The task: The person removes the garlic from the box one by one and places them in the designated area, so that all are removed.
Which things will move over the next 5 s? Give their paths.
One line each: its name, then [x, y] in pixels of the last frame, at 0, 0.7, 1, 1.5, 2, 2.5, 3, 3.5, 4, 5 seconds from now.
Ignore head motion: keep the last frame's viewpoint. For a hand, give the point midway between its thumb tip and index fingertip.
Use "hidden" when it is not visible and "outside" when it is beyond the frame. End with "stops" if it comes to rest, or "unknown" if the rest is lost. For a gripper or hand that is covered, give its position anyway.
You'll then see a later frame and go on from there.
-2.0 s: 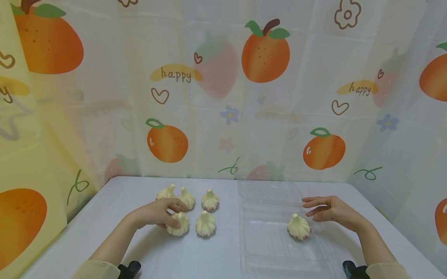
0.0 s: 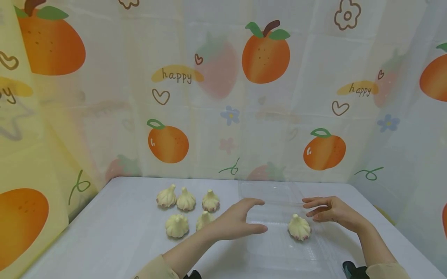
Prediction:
white garlic bulb: [300, 228] [300, 228] [300, 228] [300, 228] [300, 228] [301, 229] [300, 230] [303, 227] [303, 219] [278, 201]
left hand: [261, 214] [290, 212] [296, 213] [297, 214] [297, 219] [295, 223] [298, 221] [298, 216] [297, 208] [272, 191]

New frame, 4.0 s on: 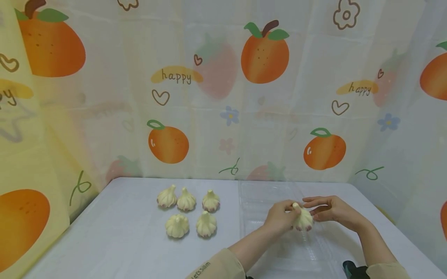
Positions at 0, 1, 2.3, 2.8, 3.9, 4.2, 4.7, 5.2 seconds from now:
white garlic bulb: [302, 219] [278, 201] [192, 175] [169, 185] [151, 209] [150, 216] [150, 219] [148, 221]
left hand: [297, 208] [272, 191] [188, 167] [166, 175] [153, 202] [153, 209] stops

